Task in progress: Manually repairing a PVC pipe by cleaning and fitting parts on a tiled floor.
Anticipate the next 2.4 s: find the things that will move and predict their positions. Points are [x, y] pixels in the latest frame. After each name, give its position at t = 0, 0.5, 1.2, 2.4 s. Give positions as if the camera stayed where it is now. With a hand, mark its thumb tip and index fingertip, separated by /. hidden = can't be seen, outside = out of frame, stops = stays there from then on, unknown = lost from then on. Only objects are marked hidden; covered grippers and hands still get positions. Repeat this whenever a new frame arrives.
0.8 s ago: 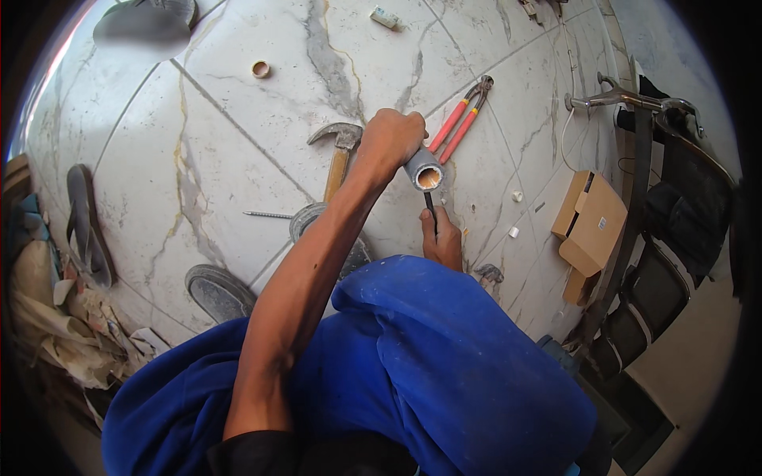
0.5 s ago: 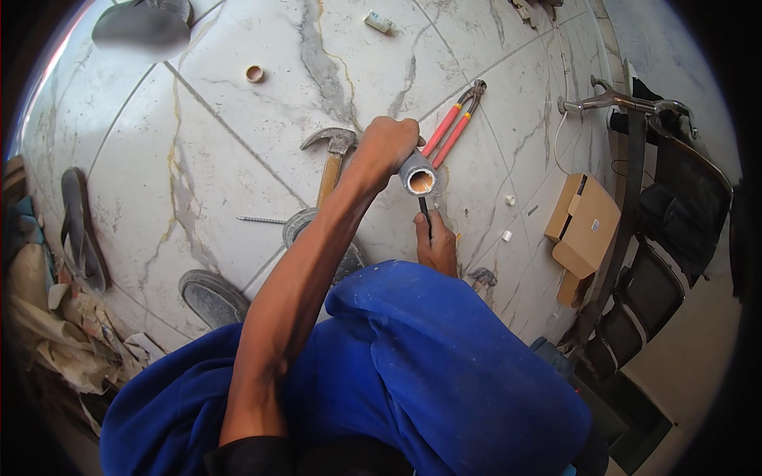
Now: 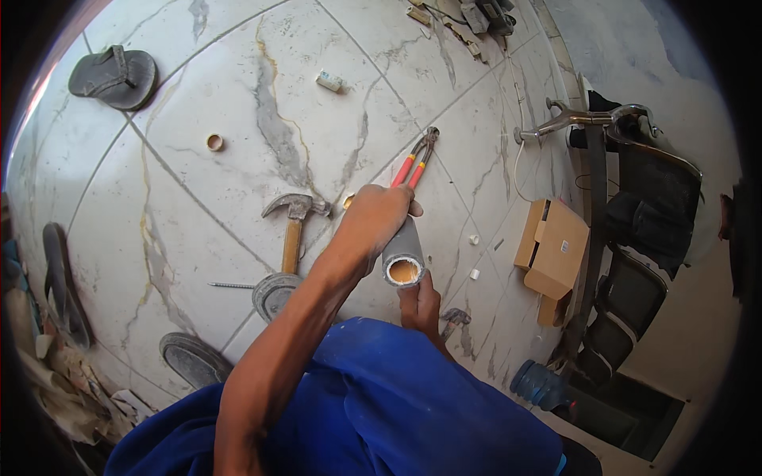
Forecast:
grey PVC pipe: [401, 252] [382, 235] [317, 201] [317, 209]
thin dark metal chisel tool: [404, 263] [432, 262] [342, 229] [336, 246]
left hand: [408, 193]/[412, 217] [375, 179]/[382, 200] [318, 140]/[307, 152] [318, 141]/[304, 150]
right hand: [409, 274]/[404, 275] [428, 285]/[427, 275] [352, 244]/[355, 254] [335, 251]/[344, 257]

